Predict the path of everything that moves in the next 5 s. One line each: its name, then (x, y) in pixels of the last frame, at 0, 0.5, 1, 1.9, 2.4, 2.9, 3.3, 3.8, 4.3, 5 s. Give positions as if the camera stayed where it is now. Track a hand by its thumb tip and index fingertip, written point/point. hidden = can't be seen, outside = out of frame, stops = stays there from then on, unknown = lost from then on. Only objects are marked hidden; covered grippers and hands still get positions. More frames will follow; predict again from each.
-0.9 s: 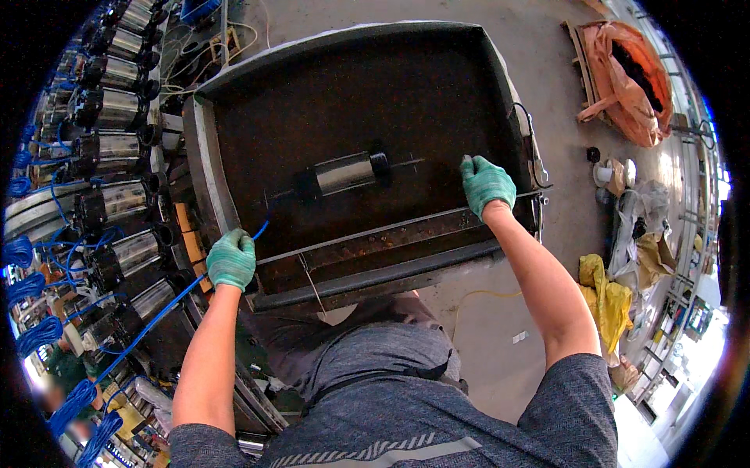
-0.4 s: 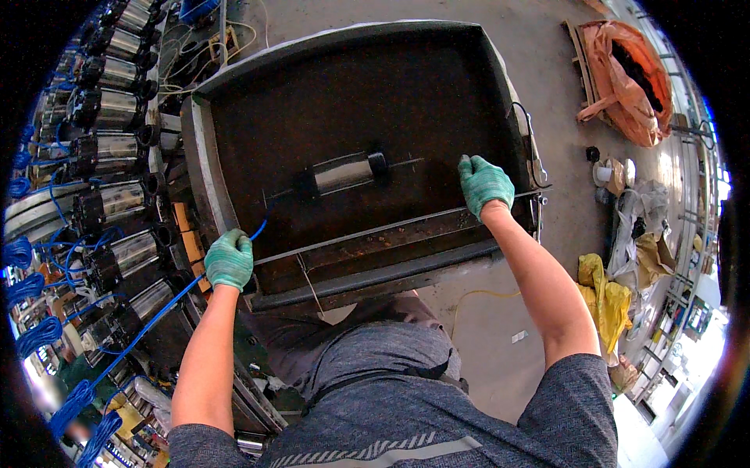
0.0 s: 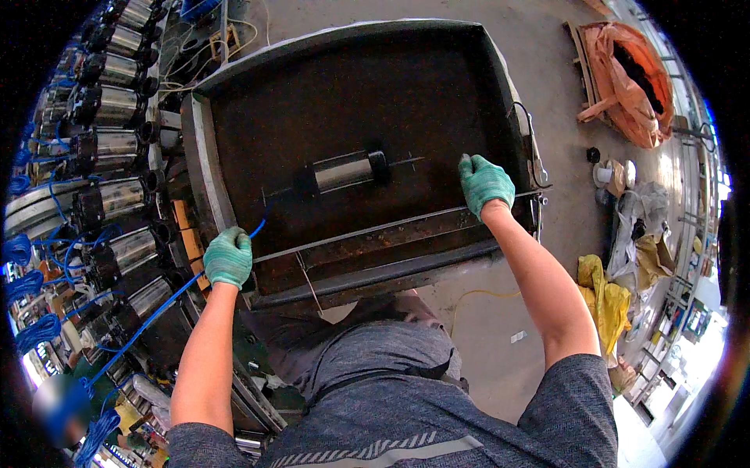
right hand: (465, 156)/(472, 170) (466, 156)/(472, 169) (466, 157)/(472, 170) (466, 156)/(473, 169) (466, 156)/(472, 168) (466, 156)/(472, 168) (467, 155)/(474, 167) (470, 155)/(478, 165) (424, 156)/(434, 143) (380, 157)/(394, 140)

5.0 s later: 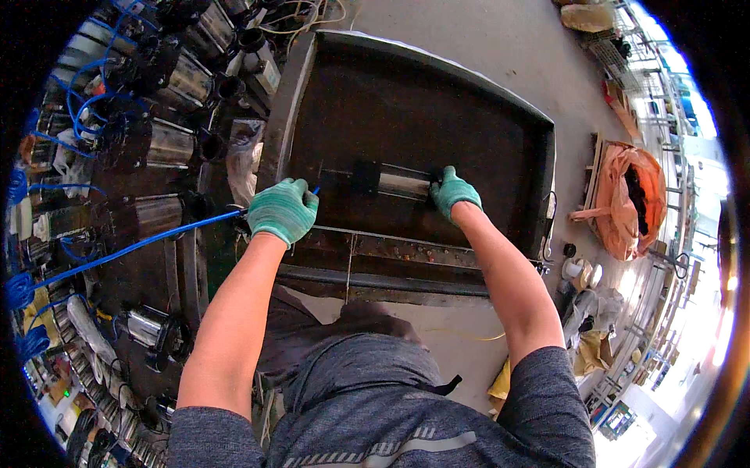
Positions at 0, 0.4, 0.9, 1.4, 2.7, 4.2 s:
steel cylindrical pump motor with black ends and blue cable: (401, 184) (400, 183) (450, 205) (409, 289) (396, 277) (397, 279)
left hand: (309, 195)/(300, 195) (308, 193)/(301, 194) (234, 159)/(247, 161) (142, 242)/(162, 237) (284, 261)/(288, 243) (287, 249)/(286, 245)
right hand: (435, 186)/(449, 177) (441, 186)/(450, 174) (498, 201)/(503, 174) (467, 268)/(464, 261) (441, 287)/(445, 283) (444, 289)/(445, 283)

